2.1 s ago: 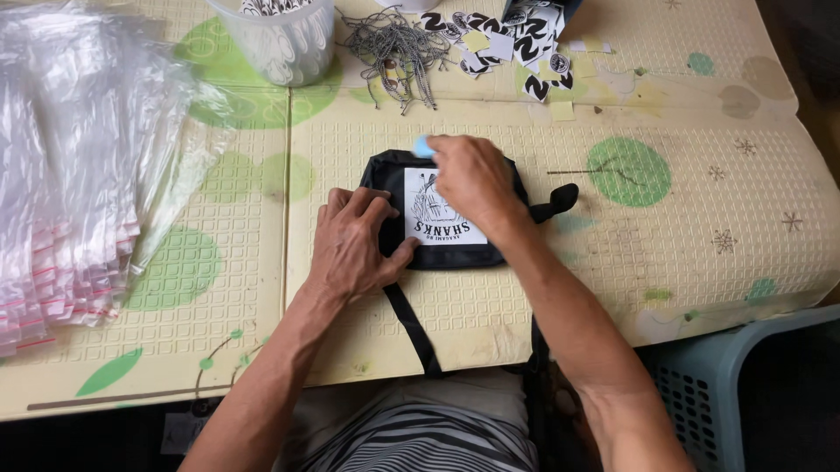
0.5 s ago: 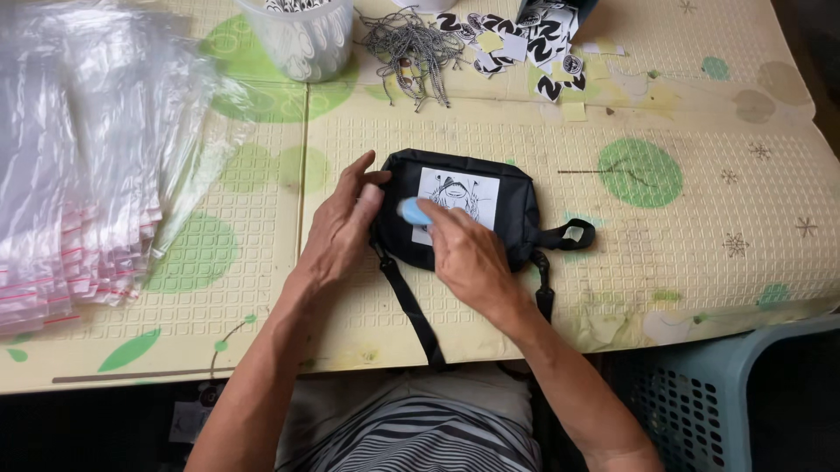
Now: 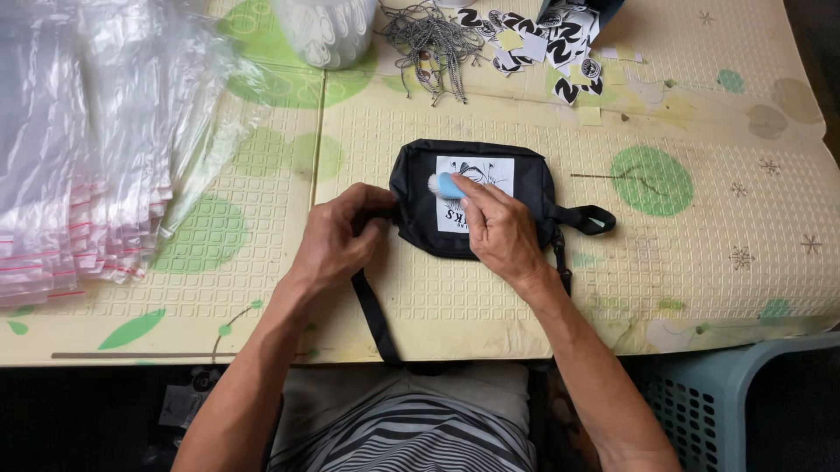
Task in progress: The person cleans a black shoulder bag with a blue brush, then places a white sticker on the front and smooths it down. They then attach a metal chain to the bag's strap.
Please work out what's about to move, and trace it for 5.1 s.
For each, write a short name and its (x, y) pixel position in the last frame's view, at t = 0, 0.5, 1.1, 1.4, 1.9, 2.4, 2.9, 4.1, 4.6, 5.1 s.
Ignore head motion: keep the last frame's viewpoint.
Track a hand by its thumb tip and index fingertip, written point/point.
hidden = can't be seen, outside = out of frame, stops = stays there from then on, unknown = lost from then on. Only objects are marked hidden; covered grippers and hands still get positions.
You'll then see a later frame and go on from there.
blue cleaning brush: (454, 189) (441, 175) (406, 265) (593, 271) (625, 217) (647, 220) stops
left hand: (381, 224)/(398, 198) (374, 210)/(392, 190) (377, 208)/(393, 186) (375, 207)/(403, 193) (441, 248)/(445, 233) (448, 194)/(440, 204) (451, 189)/(438, 198) (439, 209)/(437, 210) (492, 259)/(466, 223) (491, 227)/(484, 221)
right hand: (465, 198)/(449, 174) (451, 192)/(425, 177) (430, 281)/(402, 259) (603, 290)/(596, 261) (621, 225)/(631, 217) (528, 234)/(529, 222) (391, 218)/(416, 215) (459, 264)/(463, 275) (552, 289)/(577, 280) (516, 265)/(522, 270)

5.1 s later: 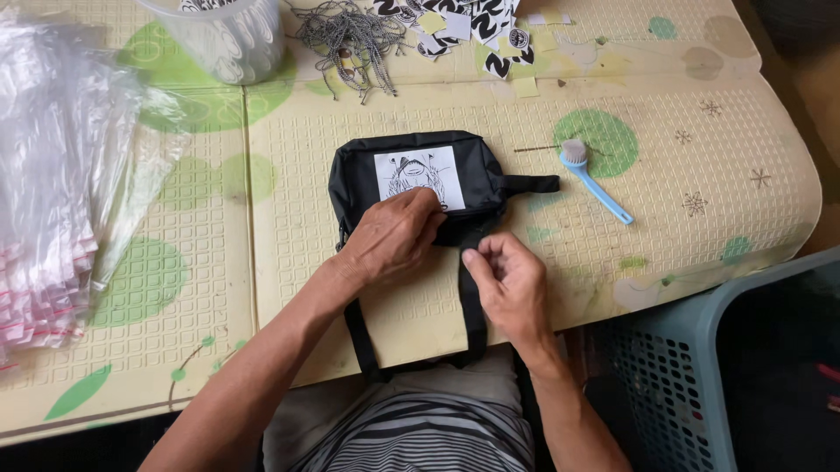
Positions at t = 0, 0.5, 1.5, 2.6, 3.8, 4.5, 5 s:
left hand: (438, 219)/(430, 215) (437, 222)/(427, 217) (445, 224)/(434, 205) (443, 226)/(439, 190) (448, 222)/(452, 200) (455, 230)/(465, 212) (456, 233)/(462, 202)
right hand: (469, 254)/(475, 257) (461, 222)/(491, 203) (438, 290)/(461, 274) (488, 221)/(509, 201) (480, 235)/(523, 205) (466, 183)/(496, 158) (487, 225)/(521, 197)

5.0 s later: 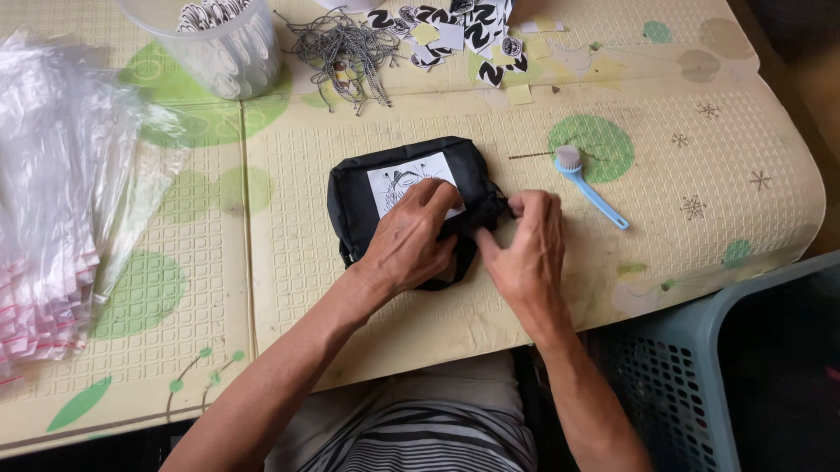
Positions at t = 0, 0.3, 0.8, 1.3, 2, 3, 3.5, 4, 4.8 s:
left hand: (449, 241)/(454, 210) (446, 240)/(452, 212) (458, 215)/(457, 198) (446, 218)/(456, 203) (435, 217)/(456, 203) (447, 244)/(444, 235) (438, 254)/(442, 240) (456, 245)/(463, 219) (459, 234)/(448, 228)
right hand: (480, 233)/(512, 205) (473, 239)/(484, 238) (445, 273)/(456, 252) (441, 276)/(462, 237) (415, 262)/(426, 264) (470, 253)/(492, 242) (493, 236)/(500, 234) (487, 236)/(491, 238) (462, 247)/(473, 242)

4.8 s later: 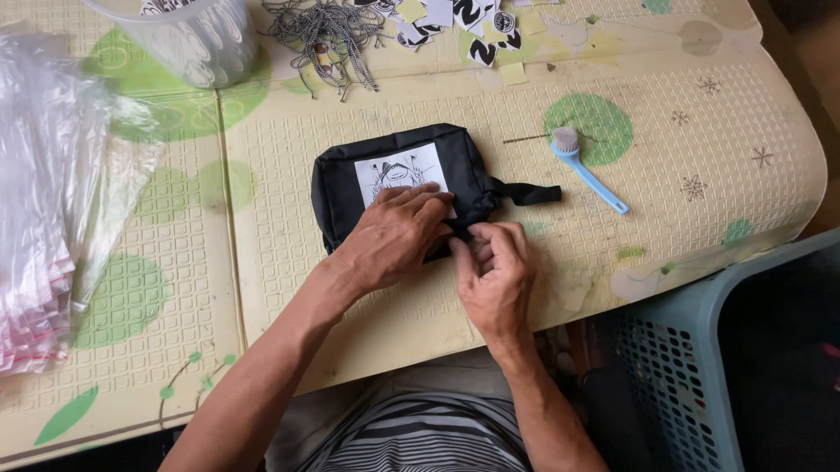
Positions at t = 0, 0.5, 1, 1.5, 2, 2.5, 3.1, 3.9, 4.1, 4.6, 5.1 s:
left hand: (453, 226)/(441, 220) (444, 239)/(439, 227) (440, 235)/(438, 225) (442, 233)/(443, 224) (442, 234)/(442, 227) (441, 232)/(441, 228) (438, 232)/(439, 228) (432, 238)/(390, 162) (429, 240)/(387, 162) (425, 232)/(384, 152) (406, 177)/(372, 150)
right hand: (456, 239)/(468, 234) (455, 236)/(461, 240) (479, 234)/(492, 237) (487, 238)/(485, 239) (486, 225)/(484, 222) (485, 231)/(489, 230) (459, 241)/(465, 251) (402, 200)/(421, 144) (399, 205)/(423, 147) (394, 197)/(421, 138) (365, 27)/(367, 37)

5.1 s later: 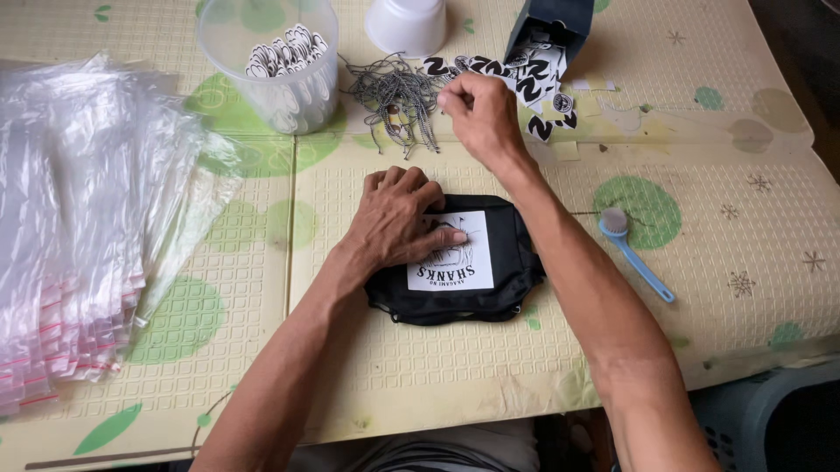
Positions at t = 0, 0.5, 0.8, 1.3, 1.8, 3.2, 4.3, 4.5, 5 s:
short metal ball chain: hidden hidden (405, 101) (491, 80) (444, 167) (417, 172) (423, 171) stops
left hand: (465, 241)/(434, 209) (439, 195)/(420, 206) (437, 192)/(413, 208) (414, 165)/(426, 185) (432, 167)/(409, 147) (406, 152)/(392, 138) (422, 160)/(407, 156) (422, 161)/(409, 156) (427, 165)/(415, 161)
right hand: (444, 99)/(445, 109) (415, 91)/(412, 78) (401, 94)/(403, 86) (478, 34)/(486, 32) (440, 151)/(444, 152) (428, 177)/(427, 179) (423, 170)/(423, 165) (430, 169)/(426, 172) (423, 177)/(423, 172)

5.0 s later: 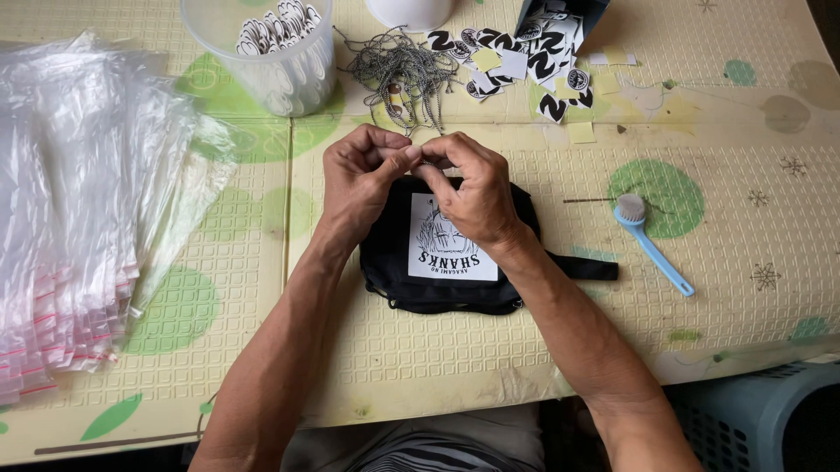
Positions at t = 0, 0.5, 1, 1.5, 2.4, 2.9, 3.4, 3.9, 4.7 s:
short metal ball chain: (420, 160) (416, 153) (426, 158) (447, 175) (537, 307) (519, 296) (510, 290) (512, 290) (519, 292)
left hand: (424, 149)/(412, 144) (409, 135)/(399, 130) (415, 147)/(399, 134) (446, 166)/(430, 150) (526, 315)/(528, 305) (504, 290)/(496, 272) (499, 288)/(500, 271) (498, 293)/(511, 278) (501, 296)/(520, 284)
right hand: (418, 162)/(418, 156) (422, 153)/(417, 155) (420, 157)/(421, 140) (456, 173)/(450, 179) (541, 306)/(540, 307) (530, 299)/(531, 301) (519, 295)/(521, 298) stops

